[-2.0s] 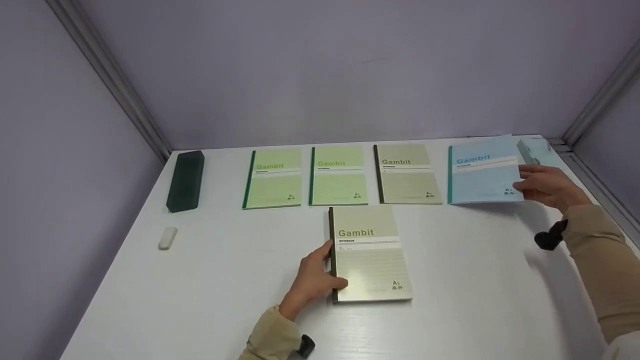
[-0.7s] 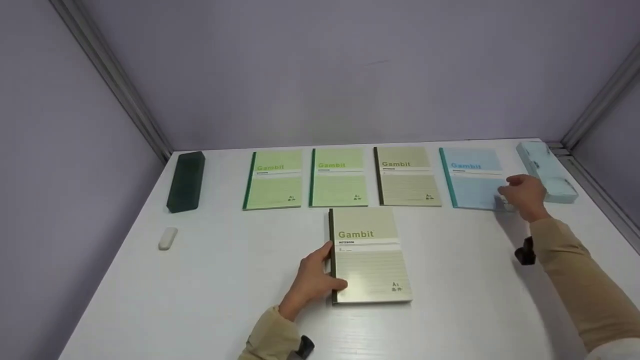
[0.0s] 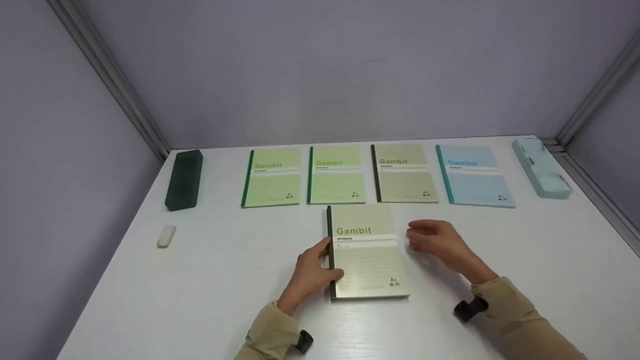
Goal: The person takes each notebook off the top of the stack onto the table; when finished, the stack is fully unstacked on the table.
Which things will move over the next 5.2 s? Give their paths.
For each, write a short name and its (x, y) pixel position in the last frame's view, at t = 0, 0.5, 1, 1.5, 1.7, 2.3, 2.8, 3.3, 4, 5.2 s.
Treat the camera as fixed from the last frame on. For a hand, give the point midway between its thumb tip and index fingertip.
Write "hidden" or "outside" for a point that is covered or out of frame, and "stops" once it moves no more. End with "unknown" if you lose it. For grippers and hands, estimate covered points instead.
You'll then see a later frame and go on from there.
beige Gambit notebook with dark spine: (367, 250) (367, 250) (367, 249) (358, 248) (355, 249) (340, 240) (303, 238) (273, 252) (268, 258) (265, 260)
left hand: (336, 253) (344, 263) (339, 266) (329, 262) (325, 258) (310, 248) (273, 251) (246, 265) (240, 275) (241, 265)
right hand: (409, 228) (396, 245) stops

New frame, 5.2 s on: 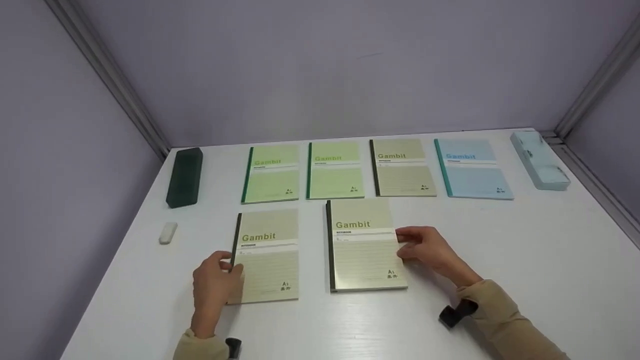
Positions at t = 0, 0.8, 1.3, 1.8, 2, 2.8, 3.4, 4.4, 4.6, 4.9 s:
beige Gambit notebook with dark spine: (365, 243) (365, 243) (365, 243) (364, 244) (364, 244) (364, 244) (370, 242) (413, 227) (427, 228) (441, 231)
left hand: (242, 259) (335, 260) (331, 261) (331, 266) (334, 264) (330, 255) stops
right hand: (397, 241) (396, 241) (393, 241) (393, 242) (393, 243) (396, 248) (401, 247) (446, 237) (459, 238) (472, 241)

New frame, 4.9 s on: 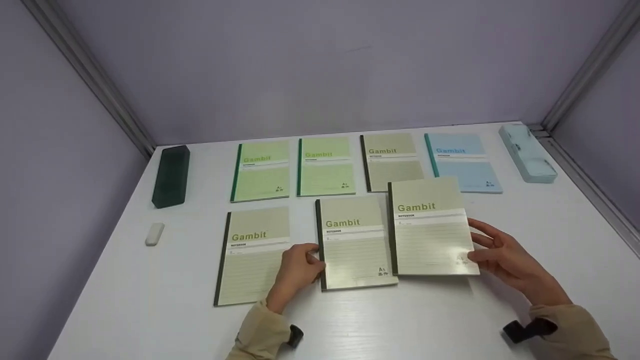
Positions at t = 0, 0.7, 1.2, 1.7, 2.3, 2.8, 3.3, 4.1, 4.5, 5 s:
beige Gambit notebook with dark spine: (355, 241) (355, 241) (355, 241) (355, 241) (355, 241) (356, 241) (357, 240) (359, 237) (363, 240) (374, 227)
right hand: (463, 235) (465, 243) (459, 248) (455, 239) (389, 245) (387, 247) (387, 247) (388, 241) (389, 240) (400, 233)

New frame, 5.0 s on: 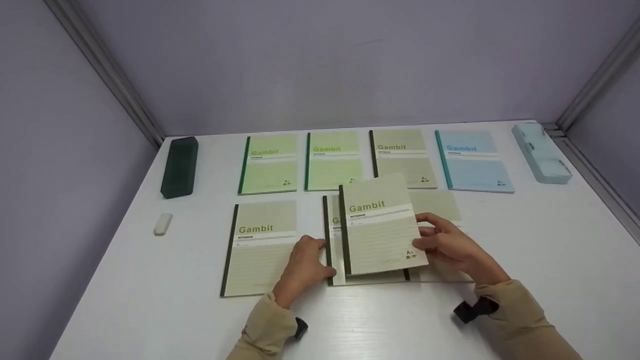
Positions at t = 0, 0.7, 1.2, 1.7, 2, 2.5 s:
beige Gambit notebook with dark spine: (382, 224) (458, 201) (504, 219) (515, 232) (522, 240) hidden
right hand: (408, 230) (488, 216) (535, 229) unknown

